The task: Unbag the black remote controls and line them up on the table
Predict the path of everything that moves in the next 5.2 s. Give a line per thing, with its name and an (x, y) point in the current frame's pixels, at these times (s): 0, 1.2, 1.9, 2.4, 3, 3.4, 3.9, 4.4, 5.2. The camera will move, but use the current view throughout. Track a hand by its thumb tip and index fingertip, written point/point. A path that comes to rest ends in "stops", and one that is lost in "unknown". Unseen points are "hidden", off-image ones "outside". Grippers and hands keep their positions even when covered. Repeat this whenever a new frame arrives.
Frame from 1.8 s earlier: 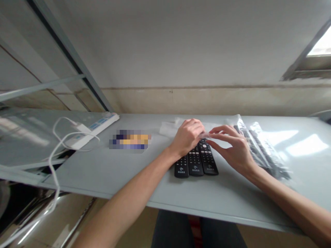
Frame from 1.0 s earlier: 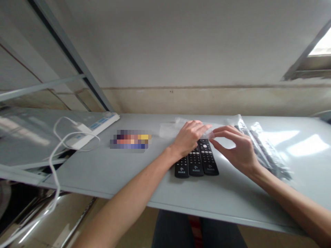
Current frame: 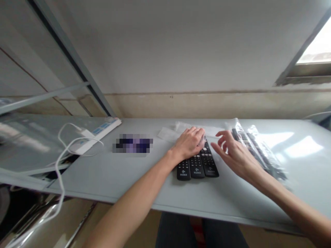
black remote control: (208, 160) (240, 138) (225, 135) (228, 132) (225, 132) (211, 136) (211, 131) (202, 133) (206, 127)
clear plastic sleeve: (177, 137) (172, 139) (176, 137) (178, 138) (178, 137) (178, 137) (197, 134) (199, 134) (222, 124)
left hand: (203, 140)/(203, 139) (201, 141)/(203, 138) (201, 138)/(203, 136) (202, 138)/(201, 134) (200, 138)/(200, 136) (198, 137)/(200, 134) (198, 136)/(201, 121) (196, 136)/(197, 132) (195, 134)/(197, 126)
right hand: (214, 145)/(216, 139) (259, 122)/(258, 119) (242, 122)/(243, 126) (250, 121)/(249, 125) (244, 122)/(244, 125) (222, 130)/(219, 130) (231, 123)/(235, 123) (222, 128)/(219, 129) (245, 119)/(236, 119)

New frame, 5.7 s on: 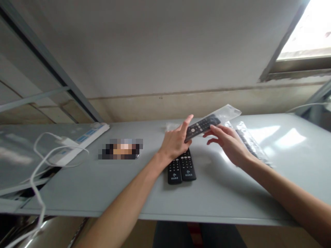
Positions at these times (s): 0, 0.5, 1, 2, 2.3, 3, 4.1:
black remote control: (199, 128) (225, 133) (223, 138) (233, 140) (236, 141) stops
clear plastic sleeve: (208, 123) (226, 128) (221, 132) (236, 140) stops
clear plastic sleeve: hidden (197, 130) (197, 130) (197, 130) (197, 132) (188, 123) (188, 119)
left hand: (187, 139)/(192, 116) (190, 140)/(199, 129) (191, 141)/(195, 140) (191, 141)/(195, 141) (190, 141)/(194, 143) (187, 136)/(190, 143) (192, 133)/(194, 131)
right hand: (211, 126)/(206, 130) (228, 122)/(224, 124) (218, 133)/(218, 112) (219, 135)/(210, 129) (209, 134)/(203, 126) (200, 139)/(198, 123) (203, 144)/(188, 134)

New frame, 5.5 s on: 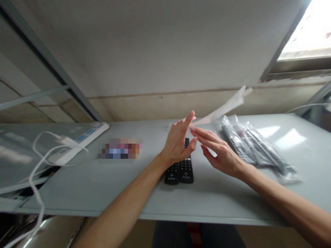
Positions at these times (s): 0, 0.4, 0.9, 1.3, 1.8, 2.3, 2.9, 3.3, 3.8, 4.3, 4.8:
clear plastic sleeve: (220, 112) (214, 140) (214, 130) (202, 130) (194, 135) (193, 134) (181, 132) (176, 134) (169, 138) stops
left hand: (197, 139)/(192, 113) (195, 138)/(197, 114) (183, 132)/(198, 124) (175, 130)/(186, 126) (180, 134)/(191, 126) (189, 140)/(202, 126) (187, 134)/(194, 128) (192, 135)/(193, 137) (195, 138)/(193, 137) (196, 141)/(192, 140) (195, 138)/(199, 135)
right hand: (204, 146)/(192, 133) (202, 152)/(184, 143) (205, 141)/(196, 127) (210, 131)/(222, 109) (203, 137)/(199, 138) (205, 136)/(200, 137) (206, 134)/(200, 133) (204, 137)/(200, 135) (198, 144)/(194, 135) (203, 139)/(199, 140) (200, 143)/(193, 140)

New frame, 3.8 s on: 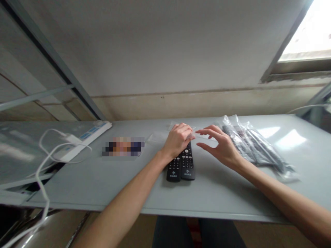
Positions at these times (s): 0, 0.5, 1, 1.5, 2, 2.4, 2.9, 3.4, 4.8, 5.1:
black remote control: (187, 161) (187, 161) (187, 161) (187, 161) (187, 161) (187, 161) (187, 161) (187, 161) (198, 160) (200, 163)
left hand: (196, 137)/(194, 136) (197, 140)/(193, 138) (196, 136)/(200, 134) (197, 138)/(202, 132) (195, 142)/(202, 138) (184, 138)/(199, 131) (195, 140)/(196, 137) (199, 142)/(196, 142) (185, 135)/(189, 132) (186, 135)/(189, 132)
right hand: (199, 142)/(195, 133) (204, 138)/(200, 138) (201, 141)/(195, 139) (199, 143)/(193, 140) (201, 140)/(197, 143) (202, 140)/(197, 142) (200, 146)/(190, 143) (199, 150)/(188, 147) (194, 157)/(199, 160) (194, 159)/(201, 161)

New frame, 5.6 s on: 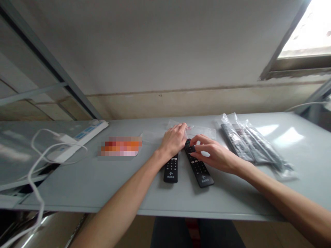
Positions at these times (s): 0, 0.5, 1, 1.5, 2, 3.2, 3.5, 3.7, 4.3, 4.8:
black remote control: (198, 163) (198, 164) (199, 164) (200, 161) (200, 150) (216, 133) (213, 128) (209, 131) (197, 135) (201, 130)
clear plastic sleeve: (167, 136) (166, 136) (166, 136) (160, 132) (164, 132) (164, 135) (162, 136) (162, 136) (166, 140) (167, 142)
left hand: (184, 133)/(187, 132) (184, 134)/(187, 132) (183, 134)/(188, 132) (180, 130)/(186, 125) (185, 132)/(189, 128) (188, 131)/(190, 129) (189, 134)/(190, 130) (189, 135)/(190, 132) (195, 140)/(200, 131) (187, 139)/(191, 132)
right hand: (192, 154)/(196, 159) (192, 154)/(195, 159) (192, 158)/(190, 159) (194, 162)/(191, 156) (196, 155)/(191, 144) (236, 115)/(230, 121) (238, 117)/(229, 120) (234, 118)/(228, 122) (207, 130)/(205, 128) (219, 122)/(225, 120)

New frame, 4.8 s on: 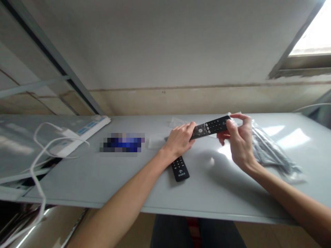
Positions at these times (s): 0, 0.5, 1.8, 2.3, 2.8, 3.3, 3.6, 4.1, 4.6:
black remote control: (206, 128) (195, 129) (197, 124) (222, 123) (230, 137) (229, 140) (224, 136) (225, 130) (225, 130)
clear plastic sleeve: (171, 139) (179, 136) (207, 120) (233, 118) (228, 128) (225, 134) (222, 131) (223, 127) (223, 127)
clear plastic sleeve: (201, 128) (201, 128) (201, 128) (201, 128) (201, 128) (201, 128) (201, 128) (201, 128) (195, 99)
left hand: (191, 137)/(195, 131) (192, 135)/(194, 129) (189, 132)/(194, 122) (197, 138)/(202, 126) (192, 135)/(196, 136) (191, 135)/(195, 137) (191, 136)/(195, 137) (192, 136)/(195, 138) (196, 130)/(197, 128)
right hand: (227, 120)/(232, 119) (216, 128)/(215, 122) (226, 118)/(231, 111) (233, 114)/(228, 119) (220, 128)/(227, 109) (221, 135)/(212, 119) (222, 139)/(209, 126) (205, 141)/(198, 132) (208, 131)/(203, 115)

